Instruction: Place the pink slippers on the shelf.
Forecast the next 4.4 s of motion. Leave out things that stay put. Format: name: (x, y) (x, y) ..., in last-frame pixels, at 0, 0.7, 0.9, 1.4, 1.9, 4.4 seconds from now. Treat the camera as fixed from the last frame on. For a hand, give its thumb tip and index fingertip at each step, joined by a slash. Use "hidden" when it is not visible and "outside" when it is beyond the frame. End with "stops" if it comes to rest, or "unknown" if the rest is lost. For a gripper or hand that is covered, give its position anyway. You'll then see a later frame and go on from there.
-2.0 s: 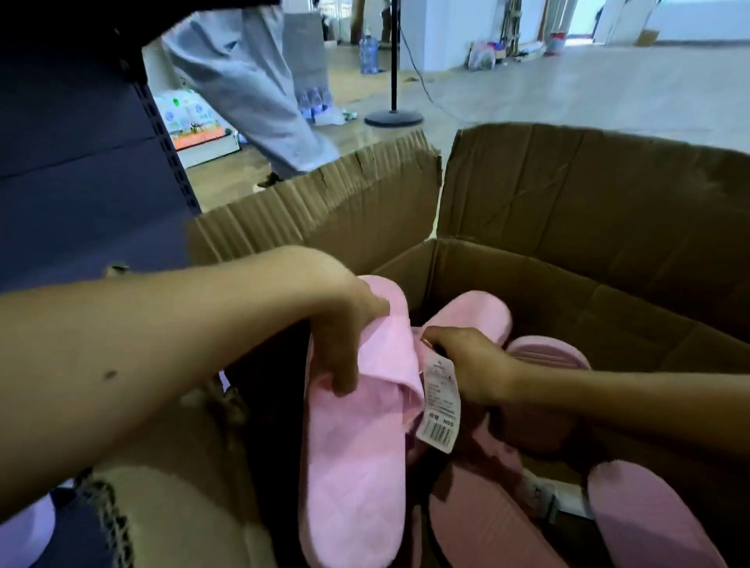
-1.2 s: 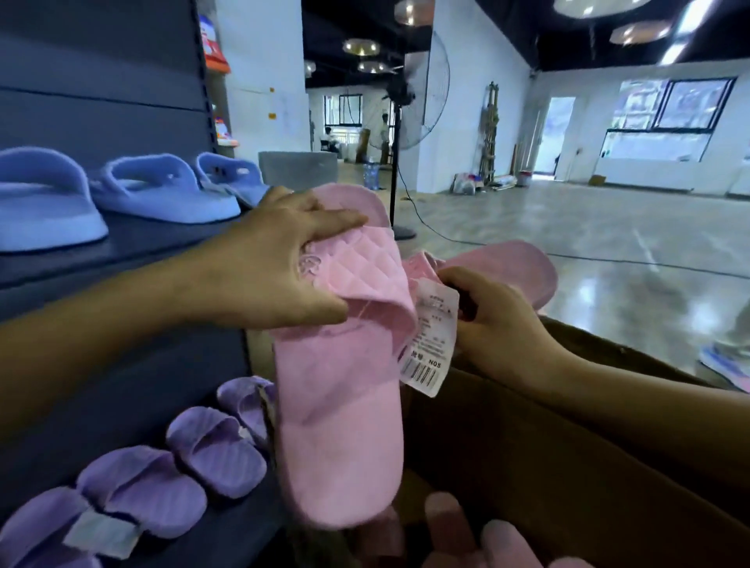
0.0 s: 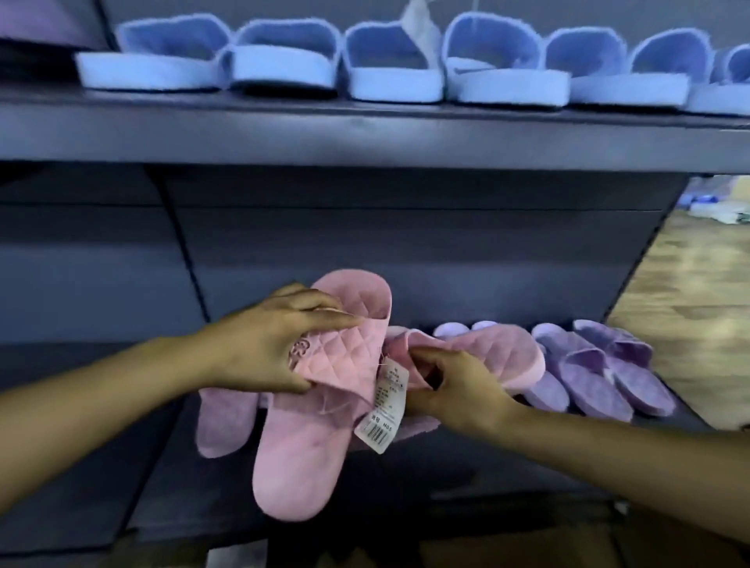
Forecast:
pink quilted slipper: (322, 392) (5, 440) (38, 431) (53, 446) (103, 389) hidden
pink quilted slipper: (463, 357) (118, 422) (118, 431) (148, 425) (156, 401) hidden
left hand: (314, 389)/(360, 323) (8, 418)/(41, 359) (52, 413)/(74, 363) (97, 461)/(93, 422) (124, 411)/(137, 384) outside
right hand: (386, 386)/(390, 373) (51, 375)/(92, 372) (65, 418)/(77, 402) (121, 476)/(123, 435) (113, 434)/(137, 396) outside

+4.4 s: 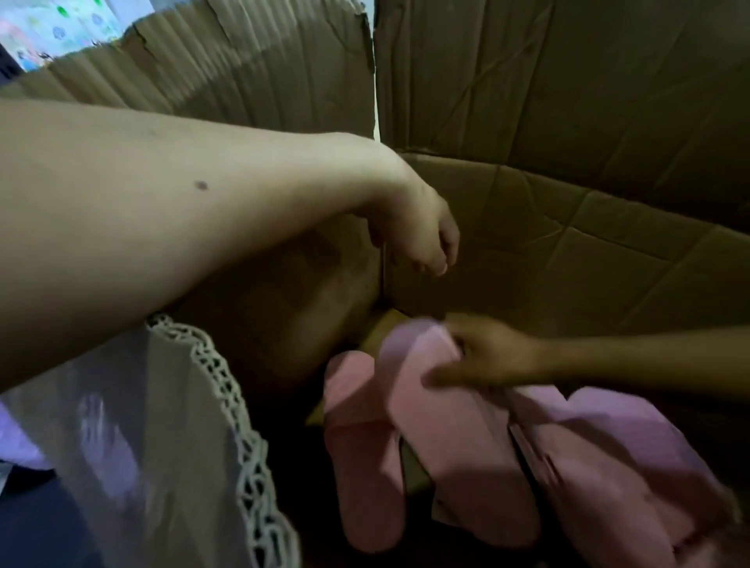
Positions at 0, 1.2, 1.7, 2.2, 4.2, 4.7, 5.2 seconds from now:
pink quilted slipper: (457, 433) (462, 239) (592, 309) (649, 443) hidden hidden hidden
left hand: (448, 266)/(458, 263) (438, 269)/(485, 152) (465, 313)/(463, 299) (477, 319)/(472, 307) unknown
right hand: (417, 371)/(416, 343) (453, 266)/(468, 257) (560, 344)/(565, 328) (555, 396)/(547, 351) unknown

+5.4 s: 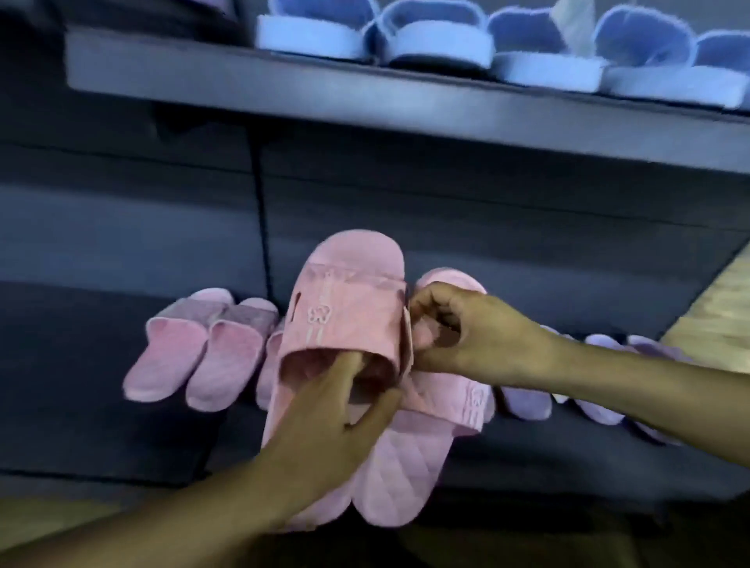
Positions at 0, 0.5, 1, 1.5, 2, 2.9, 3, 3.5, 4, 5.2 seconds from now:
pink quilted slipper: (334, 369) outside outside outside (17, 335) (14, 336) (14, 336) hidden hidden hidden
pink quilted slipper: (422, 404) (108, 389) (45, 379) (91, 384) (111, 356) (89, 344) (89, 344) hidden hidden hidden
left hand: (411, 385)/(395, 374) (51, 371)/(24, 344) (13, 343)/(5, 349) (68, 378)/(44, 351) (94, 339)/(71, 318) (133, 318)/(125, 293) (168, 305)/(163, 279) (545, 298)/(542, 260) outside outside
right hand: (398, 356)/(401, 324) (72, 408)/(70, 337) (13, 360)/(24, 309) (74, 345)/(51, 335) (115, 335)/(128, 302) (146, 305)/(152, 282) (175, 297)/(179, 272) (571, 312)/(548, 283) outside outside

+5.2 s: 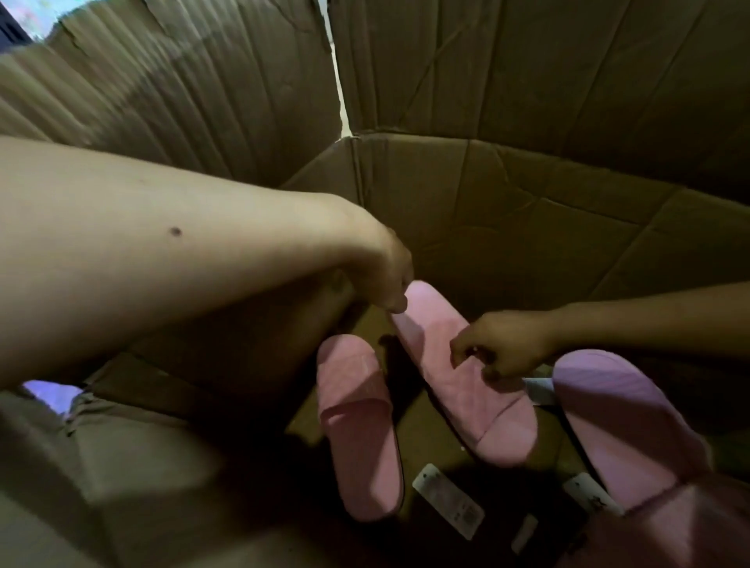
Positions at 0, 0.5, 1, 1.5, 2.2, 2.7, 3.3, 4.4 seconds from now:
pink quilted slipper: (466, 375) (466, 391) (466, 391) (466, 391) (466, 391) (466, 391) (472, 419) hidden
pink quilted slipper: (359, 425) (376, 428) (393, 430) (442, 475) (431, 431) (422, 441) (412, 433) (457, 165)

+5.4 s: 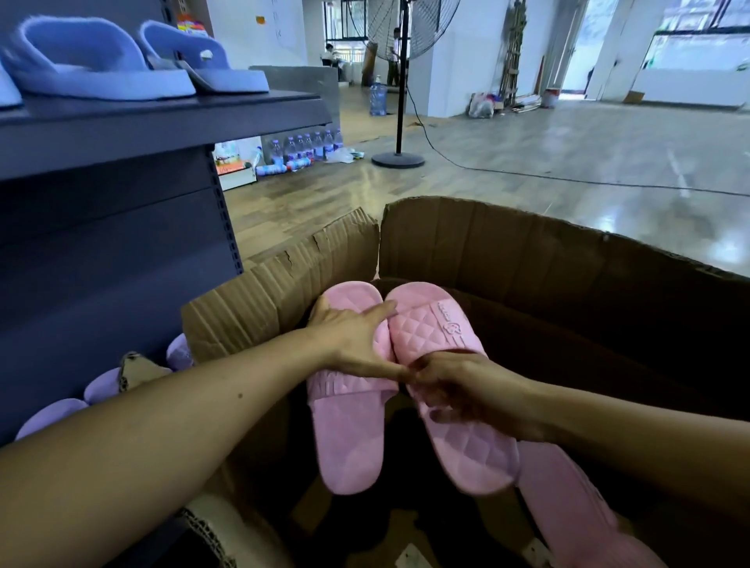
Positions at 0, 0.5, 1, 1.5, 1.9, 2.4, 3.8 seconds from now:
pink quilted slipper: (352, 386) (343, 395) (351, 354) (171, 81) hidden hidden hidden
pink quilted slipper: (451, 386) (430, 424) (457, 381) (419, 106) hidden hidden hidden
left hand: (416, 373)/(399, 294) (409, 399)/(406, 342) (407, 367)/(409, 278) (334, 99)/outside outside outside unknown
right hand: (407, 378)/(394, 379) (416, 390)/(416, 382) (424, 342)/(425, 267) (358, 58)/outside (54, 276)/outside outside unknown

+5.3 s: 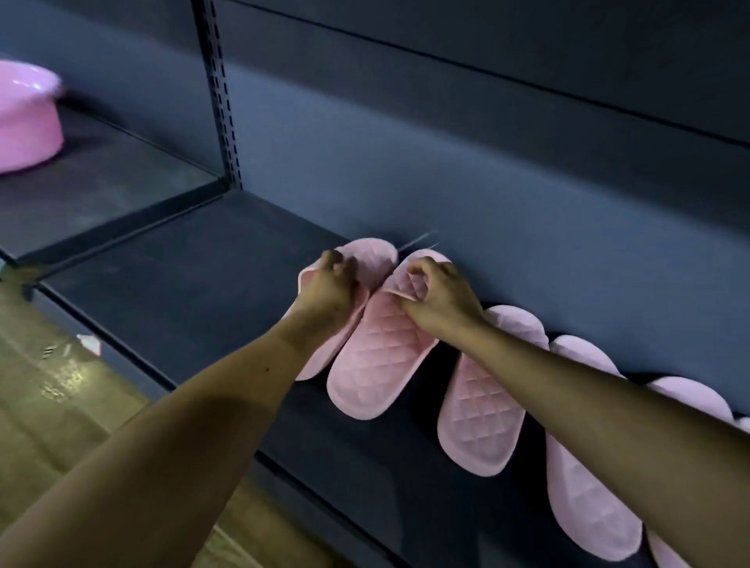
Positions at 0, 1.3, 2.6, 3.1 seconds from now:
pink quilted slipper: (340, 307) outside hidden hidden
pink quilted slipper: (387, 340) outside hidden hidden
left hand: (363, 270)/(353, 263) outside unknown

